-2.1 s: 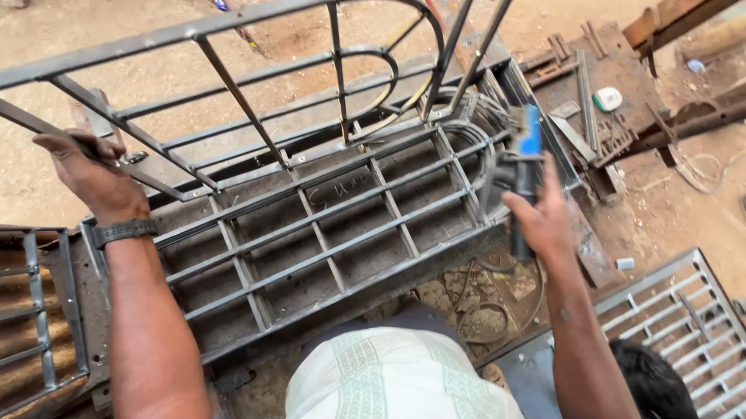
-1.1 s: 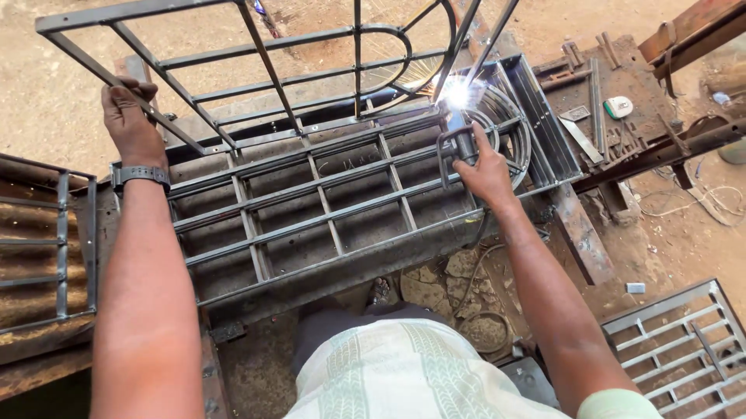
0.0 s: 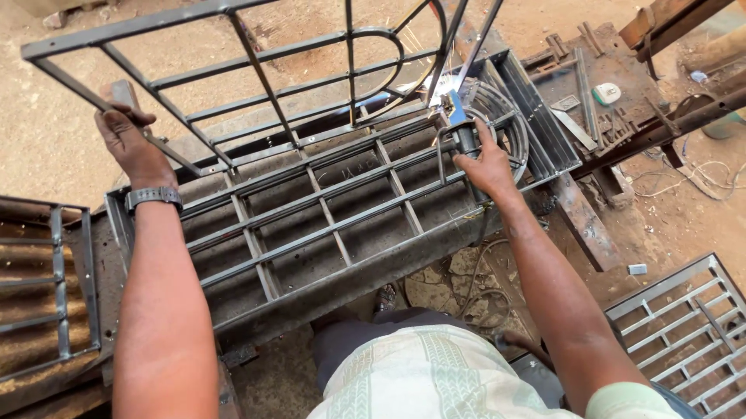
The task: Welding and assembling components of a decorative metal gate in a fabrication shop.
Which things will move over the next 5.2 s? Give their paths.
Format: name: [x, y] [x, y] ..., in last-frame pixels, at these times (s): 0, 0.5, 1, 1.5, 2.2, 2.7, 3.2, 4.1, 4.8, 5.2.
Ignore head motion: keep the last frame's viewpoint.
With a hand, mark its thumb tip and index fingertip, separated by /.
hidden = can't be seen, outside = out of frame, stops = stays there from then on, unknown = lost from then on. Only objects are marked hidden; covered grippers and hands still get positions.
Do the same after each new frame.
steel grille panel with arch pattern: [286, 76] [280, 75] [285, 75] [281, 74] [285, 74] [290, 73] [284, 75] [290, 71] [318, 59] [325, 60]
blue and black welding electrode holder: [460, 128] [461, 131] [465, 132] [457, 142] [438, 141] [438, 134] [439, 134] [444, 133] [431, 167] [291, 213]
left hand: [106, 112]/[125, 111] [100, 110]/[122, 112] [98, 113]/[125, 115] [96, 113]/[124, 114] [100, 112]/[128, 115] [101, 113]/[130, 116] [101, 113]/[129, 114] [106, 110]/[134, 107] [140, 108]/[162, 105] [164, 101]/[183, 99]
right hand: [458, 159]/[482, 117] [457, 160]/[480, 118] [460, 162]/[485, 119] [453, 171]/[473, 123] [436, 168]/[451, 122] [438, 166]/[454, 122] [439, 166]/[456, 120] [439, 162]/[461, 123] [427, 192]/[440, 150] [291, 187]/[284, 200]

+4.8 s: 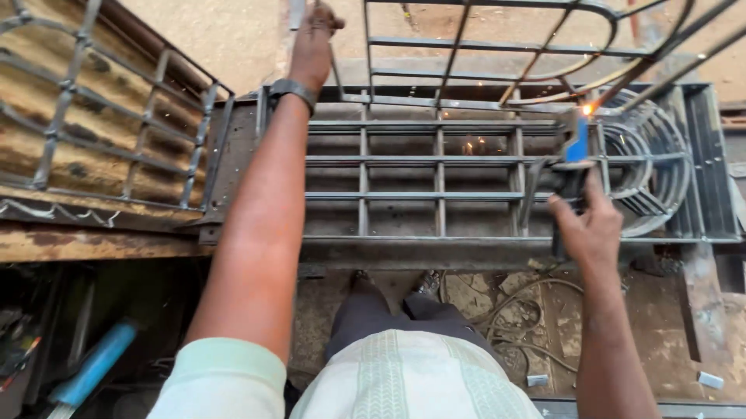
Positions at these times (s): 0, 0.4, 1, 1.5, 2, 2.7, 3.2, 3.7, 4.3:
steel grille panel with arch pattern: [495, 23] [511, 25] [484, 28] [488, 22] [494, 24] [506, 18] [503, 21] [491, 36] [485, 35]
blue and black welding electrode holder: [569, 172] [409, 161] [365, 131] [365, 127] [369, 134] [372, 132] [381, 143] [392, 137] [394, 135]
left hand: [318, 13]/[332, 18] [344, 12]/[355, 18] [343, 13]/[351, 11] [344, 12]/[352, 7] [345, 12]/[352, 8] [347, 12]/[352, 13] [342, 10]/[347, 11] [338, 19]/[346, 19] [337, 18]/[346, 18]
right hand: [551, 195]/[586, 159] [424, 137]/[405, 147] [333, 152]/[370, 122] [339, 148]/[360, 130] [347, 146]/[365, 133] [346, 150]/[371, 126] [366, 154]/[386, 127] [369, 149]/[386, 135] [370, 150]/[394, 134]

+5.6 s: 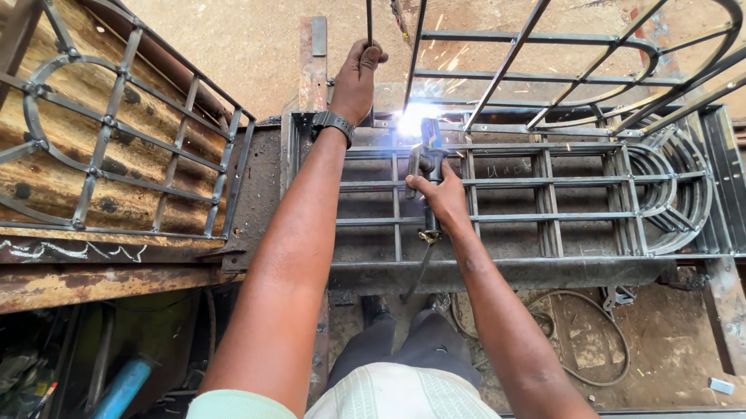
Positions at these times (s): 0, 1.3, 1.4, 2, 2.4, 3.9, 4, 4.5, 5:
steel grille panel with arch pattern: [536, 58] [539, 64] [539, 64] [491, 78] [478, 76] [500, 79] [497, 77] [485, 65] [443, 64]
blue and black welding electrode holder: [430, 163] [450, 181] [485, 206] outside outside hidden hidden hidden [699, 329]
left hand: [375, 49]/[382, 51] [378, 53]/[384, 54] [380, 53]/[387, 56] [349, 55]/[360, 59] [304, 74]/[326, 83] [324, 64]/[328, 76] [334, 68]/[329, 74] [326, 65]/[326, 70] [313, 84]/[274, 73]
right hand: [410, 179]/[422, 164] [429, 196]/[441, 185] [464, 220]/[478, 202] outside outside [692, 87]/[699, 87] [694, 83]/[700, 82] outside [721, 309]/[696, 314]

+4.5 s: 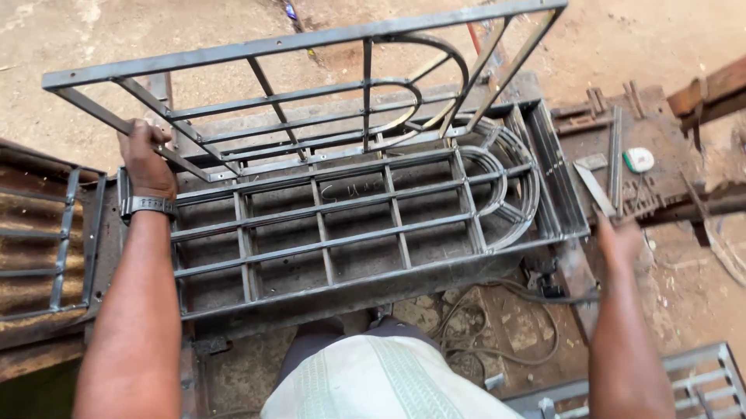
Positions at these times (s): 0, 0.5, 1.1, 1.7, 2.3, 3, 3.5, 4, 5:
steel grille panel with arch pattern: [312, 95] [288, 96] [309, 86] [295, 84] stops
blue and black welding electrode holder: hidden [589, 295] [702, 309] [528, 196] [476, 158] [471, 153] [472, 146] [474, 147] [511, 149]
left hand: [135, 125]/[140, 129] [142, 141]/[100, 137] [154, 125]/[155, 127] [147, 123]/[148, 122] [144, 123]/[144, 124] [147, 123]/[148, 124] stops
right hand: [597, 212]/[615, 220] [602, 273]/[585, 281] [657, 298]/[682, 291] [538, 209]/[523, 186] [453, 199]/[485, 147] [455, 199]/[480, 147] [457, 198]/[480, 144] [458, 197]/[482, 144] [479, 189]/[530, 142]

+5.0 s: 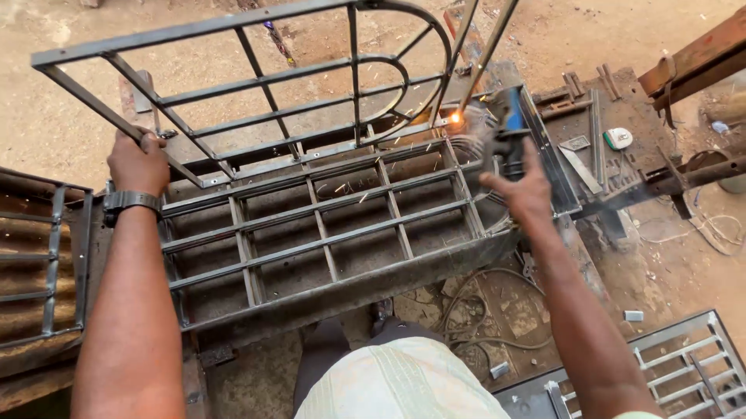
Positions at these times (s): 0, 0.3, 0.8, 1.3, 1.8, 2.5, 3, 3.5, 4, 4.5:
steel grille panel with arch pattern: [291, 87] [287, 90] [293, 90] [298, 93] [298, 94] [300, 97] stops
blue and black welding electrode holder: [509, 140] [496, 152] [443, 149] [441, 148] [440, 146] [440, 147] [440, 146] [441, 145] [442, 148] [449, 162]
right hand: [481, 180]/[527, 132] [471, 200]/[513, 144] [434, 203]/[459, 140] [432, 200]/[457, 140] [434, 198]/[457, 139] [434, 197]/[456, 136] [433, 196]/[457, 136] [435, 196]/[457, 137] [436, 198]/[457, 138] [449, 207]/[471, 149]

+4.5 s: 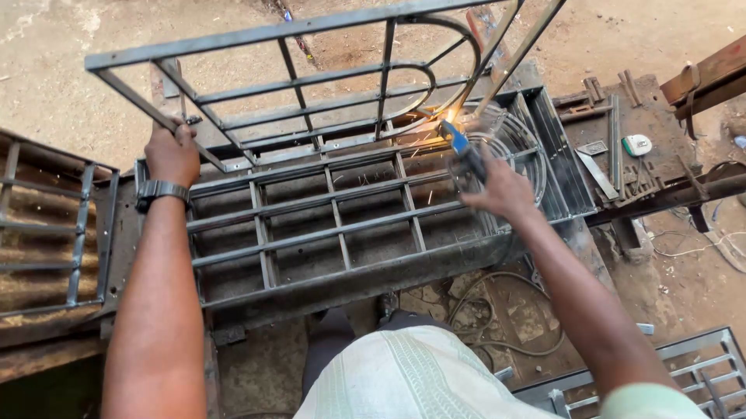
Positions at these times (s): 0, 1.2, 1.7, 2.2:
steel grille panel with arch pattern: [324, 88] [304, 84] [305, 94] [306, 104]
blue and black welding electrode holder: [466, 156] [661, 313] [610, 335] [649, 338]
left hand: [184, 127]/[182, 126] [163, 138]/[173, 125] unknown
right hand: [465, 200]/[489, 143] [644, 331]/[663, 339] [620, 355]/[630, 362] [630, 345]/[620, 337]

